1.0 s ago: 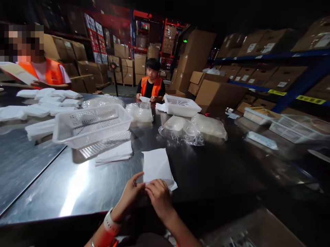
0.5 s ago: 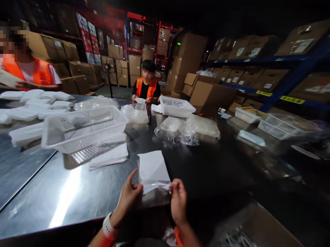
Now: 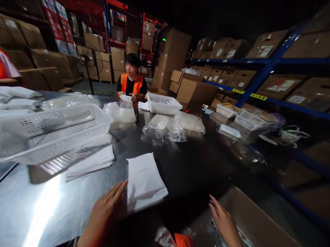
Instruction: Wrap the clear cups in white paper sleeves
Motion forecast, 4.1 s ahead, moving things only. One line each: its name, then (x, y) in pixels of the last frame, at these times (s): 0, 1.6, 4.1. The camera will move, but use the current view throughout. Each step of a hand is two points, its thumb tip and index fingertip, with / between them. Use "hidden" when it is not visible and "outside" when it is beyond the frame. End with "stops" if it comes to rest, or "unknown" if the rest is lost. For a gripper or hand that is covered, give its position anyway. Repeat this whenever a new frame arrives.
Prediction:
left hand: (120, 196)/(129, 184) (130, 181)/(130, 193) (93, 158)/(97, 156)

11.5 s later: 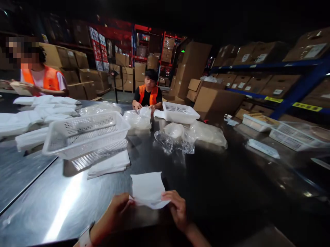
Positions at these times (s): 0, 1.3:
white paper sleeve: (148, 189) (155, 200)
left hand: (136, 198)/(131, 207) (148, 201)/(157, 190)
right hand: (168, 201)/(161, 203) (163, 190)/(162, 204)

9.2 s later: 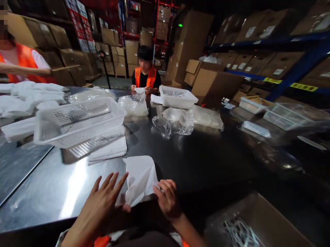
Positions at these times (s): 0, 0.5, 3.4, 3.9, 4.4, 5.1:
white paper sleeve: (140, 178) (142, 200) outside (159, 189) (149, 163) (146, 175)
left hand: (128, 202)/(126, 175) (153, 175)/(156, 169) (147, 213)/(163, 208) (144, 175)/(148, 178) (130, 175)/(143, 174) (129, 187)/(138, 183)
right hand: (159, 192)/(154, 187) (167, 200)/(159, 198) unknown

